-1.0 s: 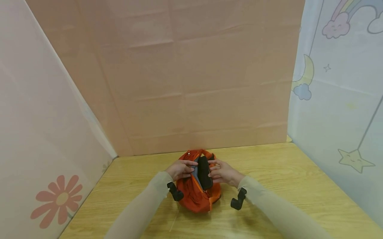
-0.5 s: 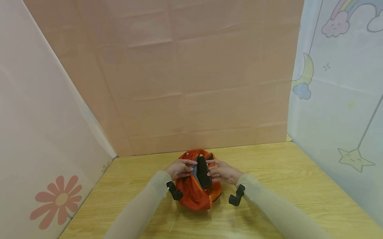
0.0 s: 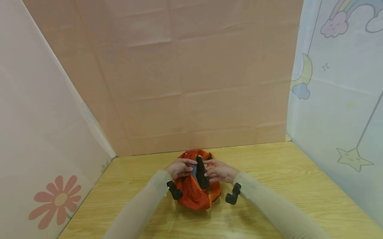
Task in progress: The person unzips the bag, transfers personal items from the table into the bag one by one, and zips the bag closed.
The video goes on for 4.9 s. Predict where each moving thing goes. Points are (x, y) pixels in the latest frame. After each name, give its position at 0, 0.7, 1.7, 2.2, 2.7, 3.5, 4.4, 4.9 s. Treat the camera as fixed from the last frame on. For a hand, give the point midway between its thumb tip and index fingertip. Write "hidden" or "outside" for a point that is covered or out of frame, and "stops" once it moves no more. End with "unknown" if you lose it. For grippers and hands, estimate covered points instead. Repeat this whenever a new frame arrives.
right hand: (207, 169) (207, 170) (209, 170) (206, 169) (206, 171) (203, 170) (210, 162) (228, 157)

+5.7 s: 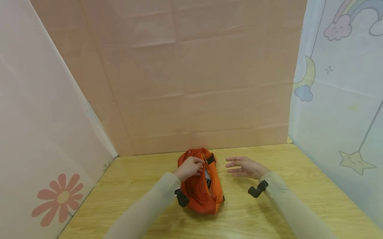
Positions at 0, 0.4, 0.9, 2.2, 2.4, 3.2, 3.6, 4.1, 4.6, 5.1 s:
left hand: (206, 165) (211, 169) (208, 168) (224, 209) (223, 215) (218, 218) (215, 216) (210, 212) stops
right hand: (233, 162) (232, 162) (232, 163) (231, 164) (231, 164) (231, 164) (231, 164) (227, 166) (214, 177) (214, 195)

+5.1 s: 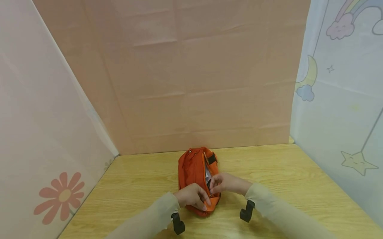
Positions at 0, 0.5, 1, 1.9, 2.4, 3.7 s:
right hand: (214, 194) (215, 200) (216, 199) (215, 197) (216, 198) (217, 156)

